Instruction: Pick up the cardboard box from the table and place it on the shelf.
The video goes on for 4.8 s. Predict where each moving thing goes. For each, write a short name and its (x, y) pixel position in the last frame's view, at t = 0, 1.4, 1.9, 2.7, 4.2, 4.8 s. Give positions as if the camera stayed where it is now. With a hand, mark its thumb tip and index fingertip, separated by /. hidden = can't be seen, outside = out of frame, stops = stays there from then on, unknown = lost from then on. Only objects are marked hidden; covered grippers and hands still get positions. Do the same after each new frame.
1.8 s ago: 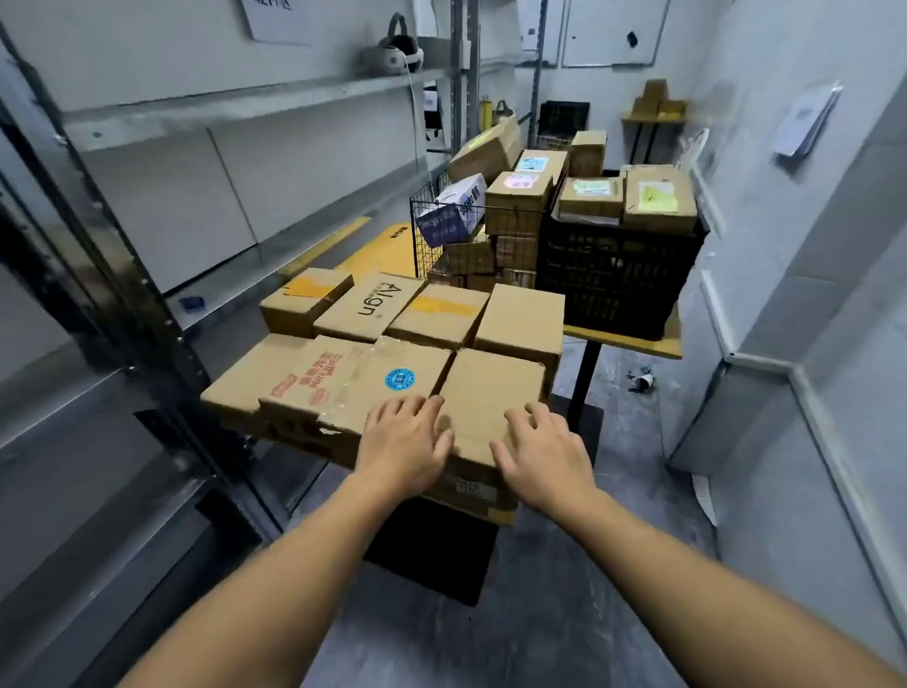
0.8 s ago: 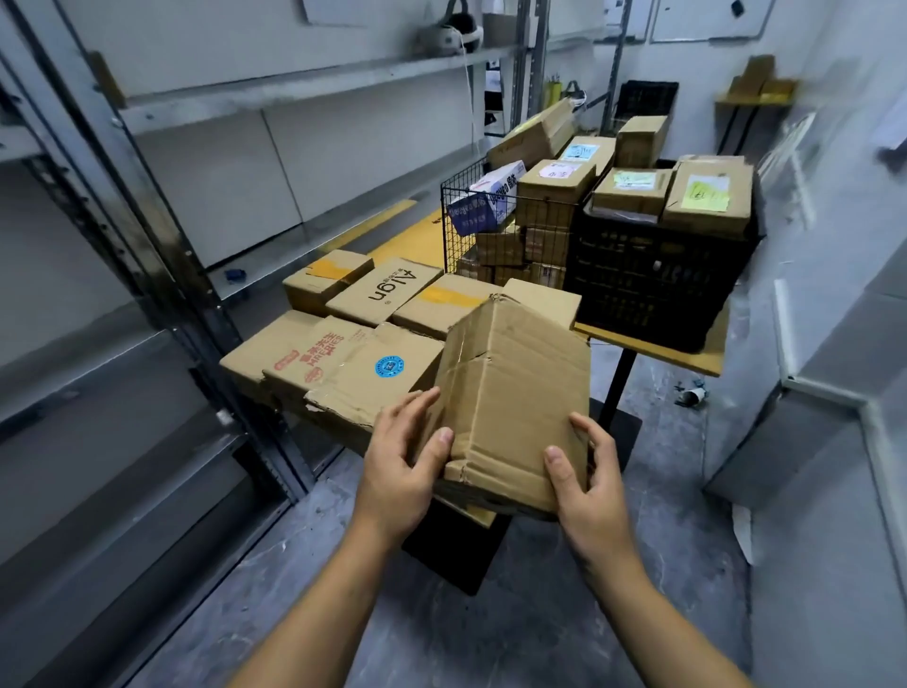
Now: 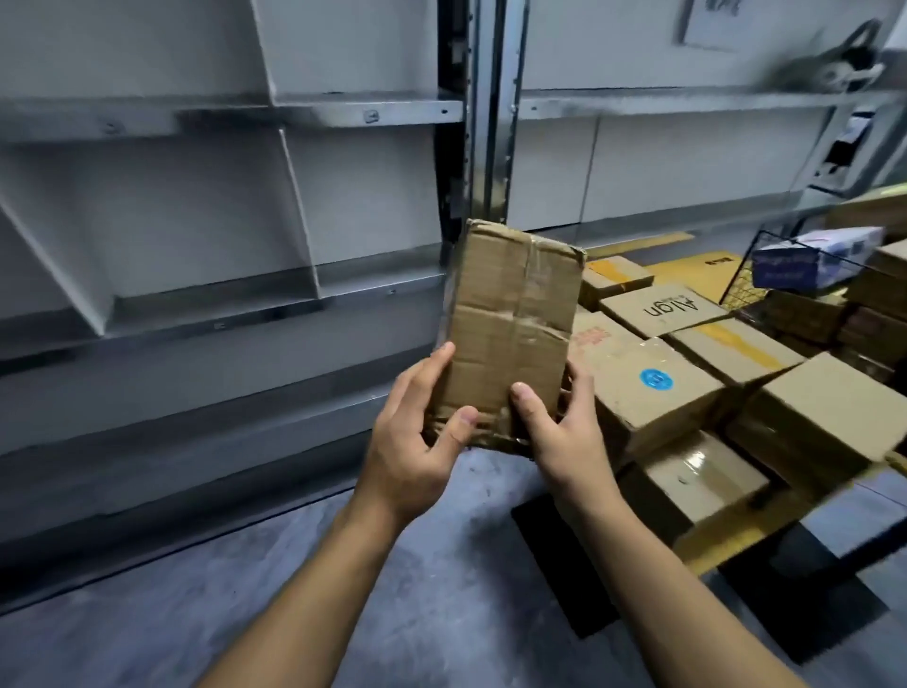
brown cardboard box with white shipping label: (507, 333) (156, 220) (30, 163) outside outside outside
left hand: (468, 406)/(453, 343) (143, 288)/(99, 239) outside outside outside outside
right hand: (516, 387)/(548, 351) (178, 258)/(221, 215) (62, 199)/(96, 150) outside outside outside

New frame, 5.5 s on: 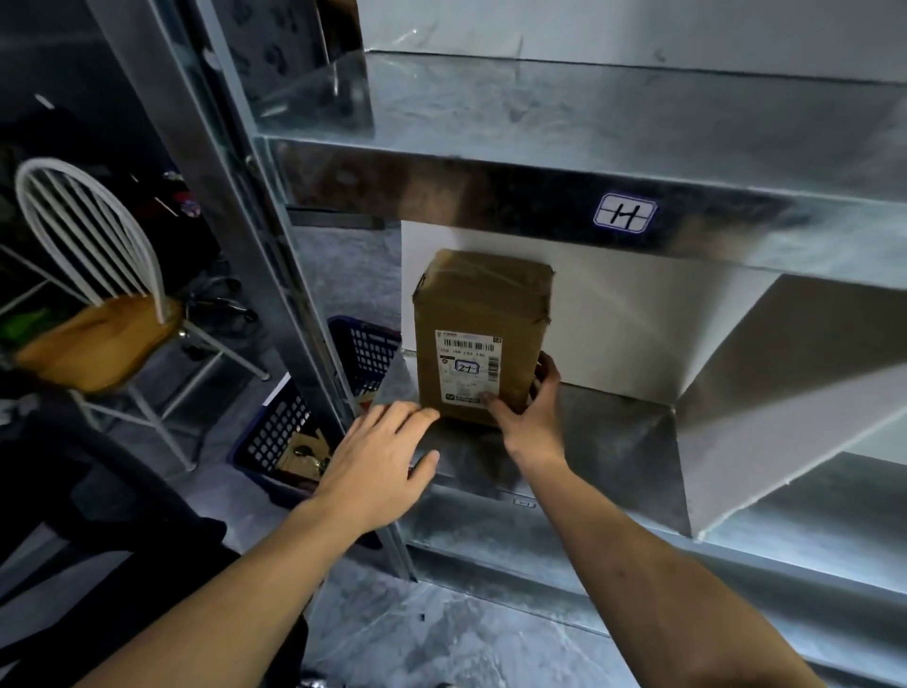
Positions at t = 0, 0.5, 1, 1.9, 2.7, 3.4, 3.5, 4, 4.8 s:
brown cardboard box with white shipping label: (479, 338) (471, 354) stops
left hand: (436, 449)/(433, 408) (443, 473)/(443, 427) (624, 629)/(640, 564) unknown
right hand: (480, 390)/(535, 348) (513, 438)/(550, 411) outside/(754, 658) unknown

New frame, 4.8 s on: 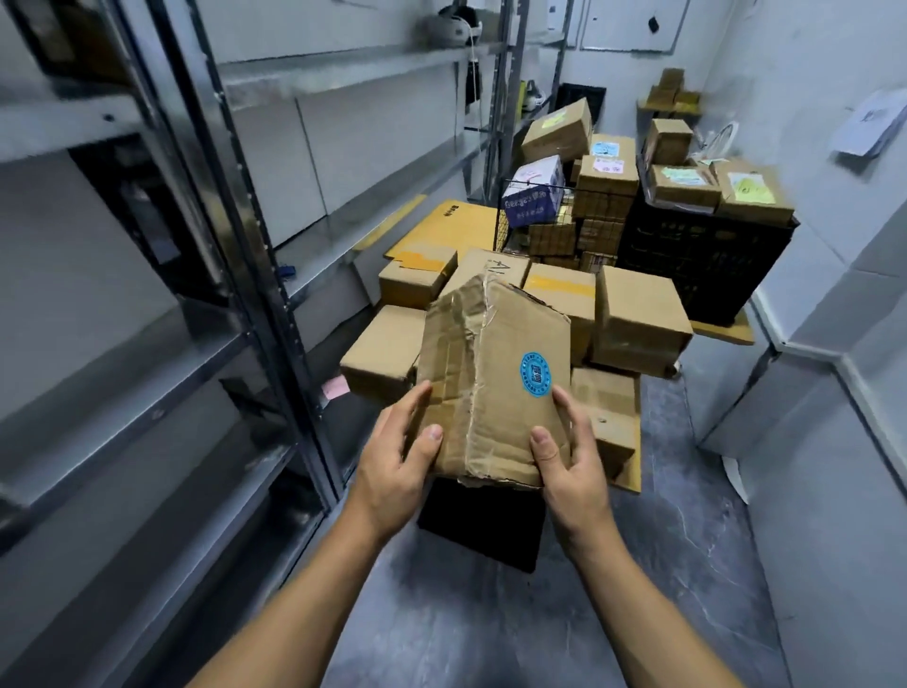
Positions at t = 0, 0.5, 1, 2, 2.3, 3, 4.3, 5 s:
cardboard box with round blue sticker: (493, 383) (348, 412) (261, 495) hidden hidden hidden hidden hidden
left hand: (437, 427)/(430, 382) (348, 481)/(311, 429) (239, 615)/(183, 589) unknown
right hand: (534, 431)/(549, 389) (403, 436)/(397, 394) (333, 503)/(322, 452) unknown

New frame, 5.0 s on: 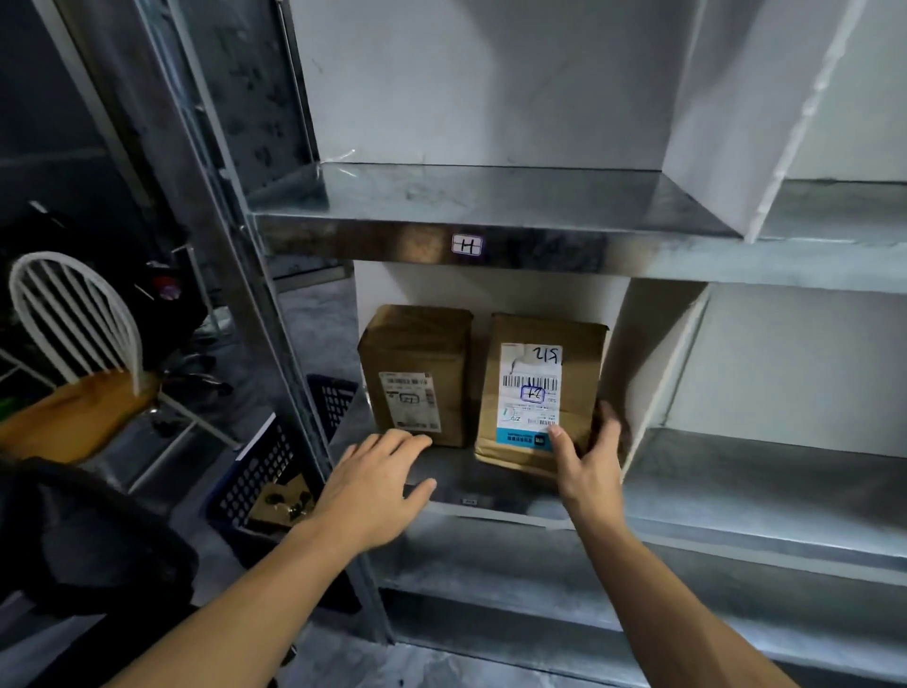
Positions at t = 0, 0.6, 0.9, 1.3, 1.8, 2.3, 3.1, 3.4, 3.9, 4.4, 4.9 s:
left hand: (436, 472)/(430, 427) (457, 446)/(453, 412) (452, 448)/(449, 414) (448, 476)/(445, 434) (532, 602)/(536, 535) outside unknown
right hand: (553, 425)/(595, 398) (543, 429)/(566, 413) (539, 431)/(559, 416) (551, 470)/(569, 451) (623, 640)/(647, 619) outside unknown

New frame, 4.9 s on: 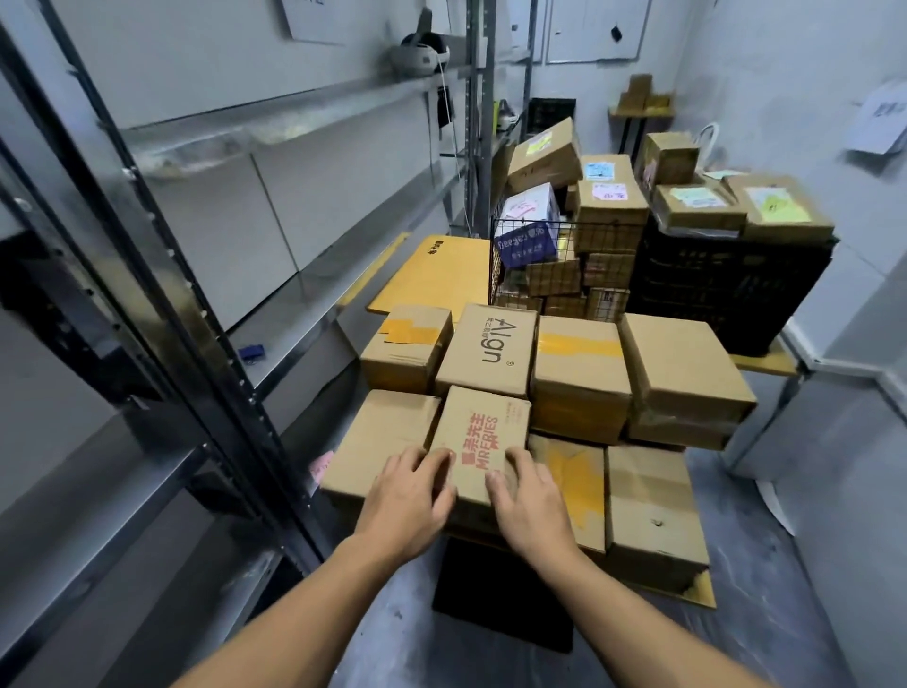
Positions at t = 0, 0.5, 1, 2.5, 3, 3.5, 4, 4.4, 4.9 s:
cardboard box with red printed lettering: (479, 444) (457, 533) (289, 682) hidden hidden hidden hidden hidden hidden
left hand: (455, 480)/(448, 450) (419, 630)/(407, 565) outside unknown
right hand: (492, 468)/(508, 443) (485, 568)/(500, 530) outside/(357, 672) unknown

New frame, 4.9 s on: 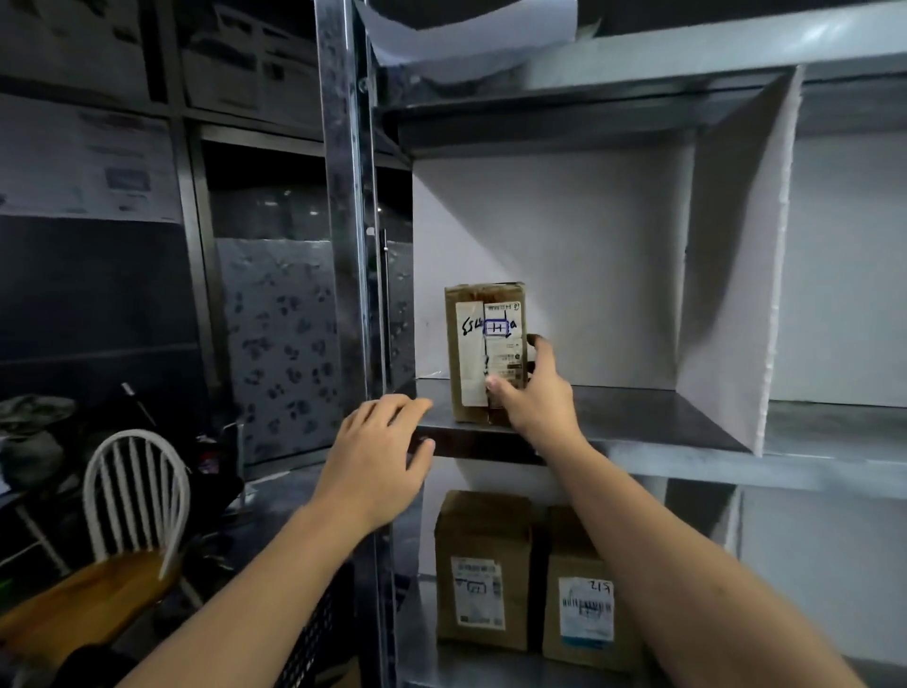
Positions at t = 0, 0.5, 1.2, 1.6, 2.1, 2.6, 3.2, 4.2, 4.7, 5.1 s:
cardboard box with red printed lettering: (486, 352) (470, 347) (505, 354) hidden hidden hidden hidden hidden hidden hidden
left hand: (429, 436)/(427, 397) (420, 432)/(421, 391) (736, 577)/(716, 520) outside unknown
right hand: (494, 372)/(525, 336) (477, 369)/(507, 338) (826, 590)/(823, 547) outside unknown

